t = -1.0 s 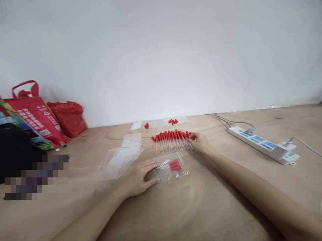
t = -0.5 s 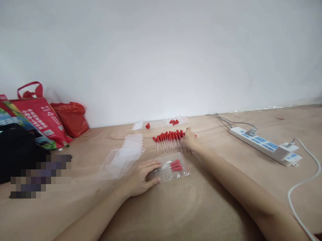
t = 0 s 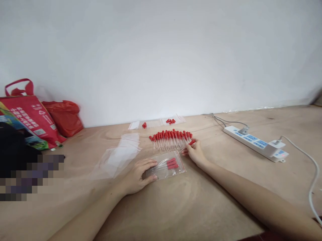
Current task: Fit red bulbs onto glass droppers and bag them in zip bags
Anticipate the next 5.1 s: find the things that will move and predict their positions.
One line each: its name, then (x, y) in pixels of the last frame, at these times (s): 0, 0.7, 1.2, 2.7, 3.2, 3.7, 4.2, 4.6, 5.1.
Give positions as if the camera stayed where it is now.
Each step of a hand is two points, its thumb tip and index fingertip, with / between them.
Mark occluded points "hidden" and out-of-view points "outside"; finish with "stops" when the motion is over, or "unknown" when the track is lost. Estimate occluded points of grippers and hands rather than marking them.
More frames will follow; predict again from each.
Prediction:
clear zip bag: (167, 165) (166, 167) (166, 166) (167, 166) (166, 165) (165, 166) (167, 168) (172, 169) (193, 152)
glass dropper with red bulb: (189, 146) (170, 160) hidden hidden hidden hidden hidden hidden hidden
glass dropper with red bulb: hidden hidden (182, 137) (188, 152) (188, 154) (172, 166) hidden hidden hidden
right hand: (186, 145)/(191, 138) (174, 155)/(175, 157) (180, 138)/(180, 135) (184, 151)/(189, 143) (188, 149)/(193, 149) (177, 166)/(178, 170) (178, 159)/(180, 158) (179, 156)/(184, 156) unknown

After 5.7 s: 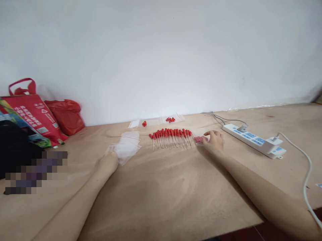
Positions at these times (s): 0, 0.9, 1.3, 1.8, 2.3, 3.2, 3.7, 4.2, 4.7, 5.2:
clear zip bag: (109, 155) (159, 162) (160, 162) (160, 162) (160, 162) (164, 162) stops
glass dropper with red bulb: hidden (183, 132) (185, 145) (183, 147) (171, 158) (169, 163) (166, 164) stops
glass dropper with red bulb: hidden hidden hidden hidden hidden hidden (188, 139) (187, 141) (187, 143) (183, 146)
left hand: (116, 157)/(118, 160) (160, 177)/(163, 165) (161, 178)/(164, 164) (161, 177)/(164, 164) (160, 177)/(164, 162) (155, 173)/(161, 162) stops
right hand: (204, 138)/(205, 136) (185, 135)/(183, 129) (183, 145)/(188, 134) (182, 144)/(187, 138) (172, 157)/(176, 155) (175, 161)/(178, 163) (186, 141)/(185, 139) unknown

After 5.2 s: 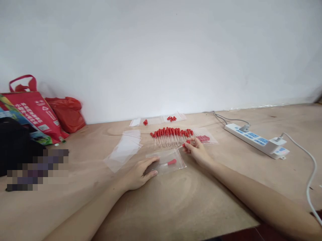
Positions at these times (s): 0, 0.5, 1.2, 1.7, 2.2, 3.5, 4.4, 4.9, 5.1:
glass dropper with red bulb: (185, 145) (190, 143) (176, 152) (166, 159) (166, 159) hidden hidden hidden hidden
glass dropper with red bulb: hidden hidden hidden (189, 135) hidden (168, 157) (166, 155) stops
glass dropper with red bulb: hidden hidden hidden hidden hidden hidden (188, 135) (186, 141) (184, 143)
right hand: (184, 143)/(189, 141) (192, 140)/(195, 138) unknown

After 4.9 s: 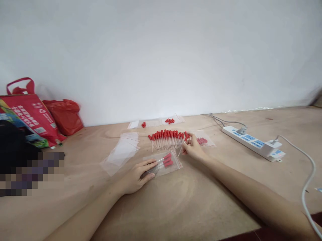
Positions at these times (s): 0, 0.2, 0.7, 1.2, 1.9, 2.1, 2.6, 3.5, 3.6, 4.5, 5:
glass dropper with red bulb: (184, 144) (182, 146) (182, 147) (173, 156) (167, 160) hidden hidden hidden hidden hidden hidden
glass dropper with red bulb: hidden hidden hidden hidden hidden (186, 140) (184, 138) (181, 148) (181, 148) (170, 160) hidden
right hand: (183, 145)/(186, 133) (180, 146)/(186, 139) (180, 145)/(187, 142) (177, 148)/(180, 148) (175, 155)/(174, 157) (187, 143)/(185, 143) (187, 139)/(186, 135) (179, 147)/(183, 139) (178, 148)/(183, 140) (173, 156)/(177, 154) (173, 158)/(175, 158)

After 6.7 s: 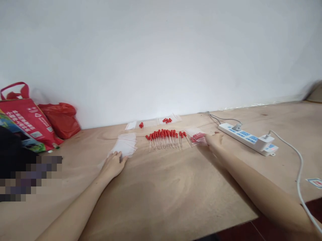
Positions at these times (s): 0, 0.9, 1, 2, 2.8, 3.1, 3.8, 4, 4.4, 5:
clear zip bag: (112, 158) (113, 154) (120, 153) (154, 165) (155, 164) (154, 164) (164, 165) stops
glass dropper with red bulb: (188, 139) (187, 135) (186, 136) (182, 146) (168, 157) (164, 164) (166, 167) stops
glass dropper with red bulb: hidden hidden hidden hidden (181, 140) (181, 140) (181, 140) (181, 140) (183, 139) (186, 147)
left hand: (126, 155)/(123, 157) (122, 154)/(121, 158) (128, 154)/(129, 155) (157, 176)/(159, 165) (158, 173)/(162, 162) (159, 174)/(163, 163) (155, 177)/(161, 168) stops
right hand: (203, 134)/(208, 131) (189, 140)/(188, 136) unknown

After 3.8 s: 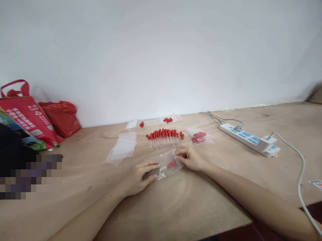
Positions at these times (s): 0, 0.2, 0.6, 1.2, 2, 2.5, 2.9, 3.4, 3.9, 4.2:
glass dropper with red bulb: (182, 140) (182, 140) (184, 139) (187, 146) (184, 146) (169, 159) (165, 164) stops
glass dropper with red bulb: hidden hidden hidden hidden hidden hidden hidden (180, 138) (180, 138) (187, 136)
right hand: (176, 156)/(174, 159) (185, 142)/(184, 142) (183, 140)/(183, 138) (186, 144)/(184, 133) (184, 143)/(190, 139) (175, 153)/(177, 153) (176, 152)/(174, 151) (183, 143)/(183, 144) (184, 142)/(180, 137) (188, 143)/(190, 128)

